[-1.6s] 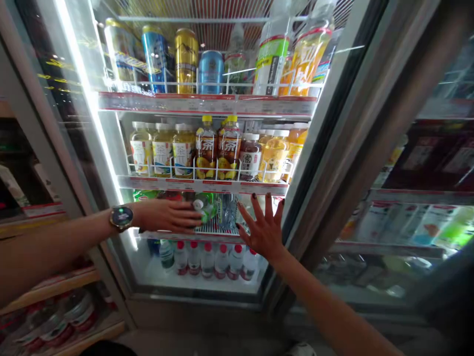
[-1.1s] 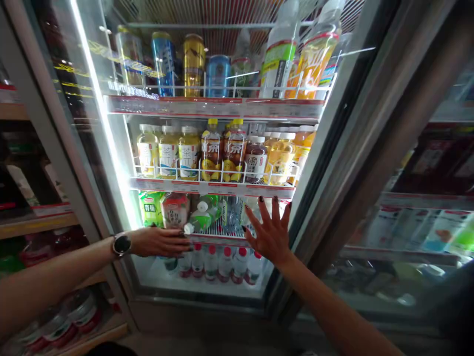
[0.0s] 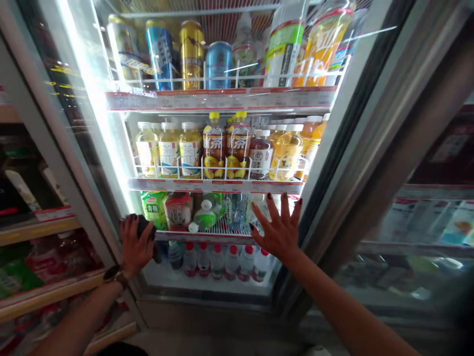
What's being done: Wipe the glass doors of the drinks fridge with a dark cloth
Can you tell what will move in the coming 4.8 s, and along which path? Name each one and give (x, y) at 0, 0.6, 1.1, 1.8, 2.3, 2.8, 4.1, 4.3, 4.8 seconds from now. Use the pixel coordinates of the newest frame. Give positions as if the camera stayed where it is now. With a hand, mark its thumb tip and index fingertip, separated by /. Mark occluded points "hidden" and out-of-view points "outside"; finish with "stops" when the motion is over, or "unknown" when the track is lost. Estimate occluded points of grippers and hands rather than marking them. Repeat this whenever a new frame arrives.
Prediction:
dark cloth: (142, 231) (153, 225) (173, 211) (204, 219) (224, 187) (229, 205) (189, 184) (189, 211) (138, 174)
left hand: (150, 236)/(152, 222) (163, 231)/(170, 219) (184, 210)/(190, 193) (211, 216)/(227, 202) (232, 201)/(255, 188) (235, 212)/(262, 212) (199, 197)/(217, 184) (190, 218)/(205, 208) (150, 186)/(151, 163)
right hand: (250, 223)/(252, 206) (251, 225)/(253, 207) (249, 226)/(253, 207) (250, 226)/(253, 207) (269, 224)/(275, 205) (271, 224)/(273, 204) (270, 224)/(281, 206) stops

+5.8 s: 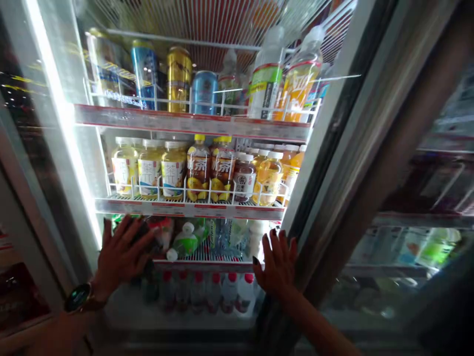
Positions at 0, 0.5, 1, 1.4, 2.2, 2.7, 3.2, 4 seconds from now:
dark cloth: (141, 247) (250, 205) (287, 124) (187, 175) (126, 140) (202, 74) (227, 120) (247, 215)
left hand: (147, 248)/(152, 233) (252, 210)/(247, 169) (118, 186)/(95, 149) (118, 193)/(108, 168) (93, 199)/(64, 171) (106, 206)/(95, 184) (146, 236)/(150, 215) (157, 244)/(159, 227)
right hand: (255, 256)/(264, 238) (257, 239)/(272, 198) (254, 145)/(268, 93) (200, 191)/(161, 177) (135, 161)/(99, 120) (196, 116)/(160, 55) (225, 156)/(199, 131) (247, 226)/(236, 208)

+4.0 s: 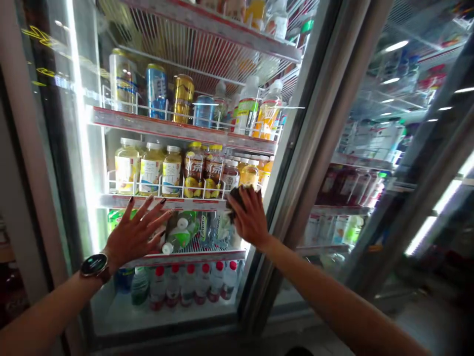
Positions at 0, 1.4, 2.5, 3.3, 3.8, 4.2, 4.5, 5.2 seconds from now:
dark cloth: (238, 204) (183, 243) (152, 236) (189, 169) (209, 223) (246, 219) (271, 172) (243, 144)
left hand: (164, 231)/(173, 213) (157, 230)/(170, 214) (124, 216)/(127, 195) (121, 217)/(126, 196) stops
right hand: (237, 213)/(231, 197) (195, 253)/(174, 251) (163, 248)/(139, 244) (196, 189)/(173, 176) (214, 231)/(195, 231) (242, 227)/(245, 210) (265, 187)/(274, 165) (231, 164)/(241, 134)

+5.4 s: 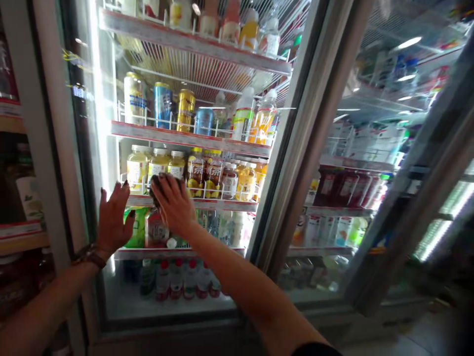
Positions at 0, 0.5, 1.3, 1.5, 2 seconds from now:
dark cloth: (161, 189) (149, 163) (173, 210) (162, 253) (210, 238)
left hand: (140, 214)/(136, 191) (171, 169)/(167, 142) (175, 218)/(187, 205) (164, 249)/(186, 247) (203, 237)/(223, 230)
right hand: (162, 204)/(154, 179) (233, 202)/(242, 179) (234, 207)/(241, 185) (236, 209)/(244, 187) (238, 213)/(251, 192)

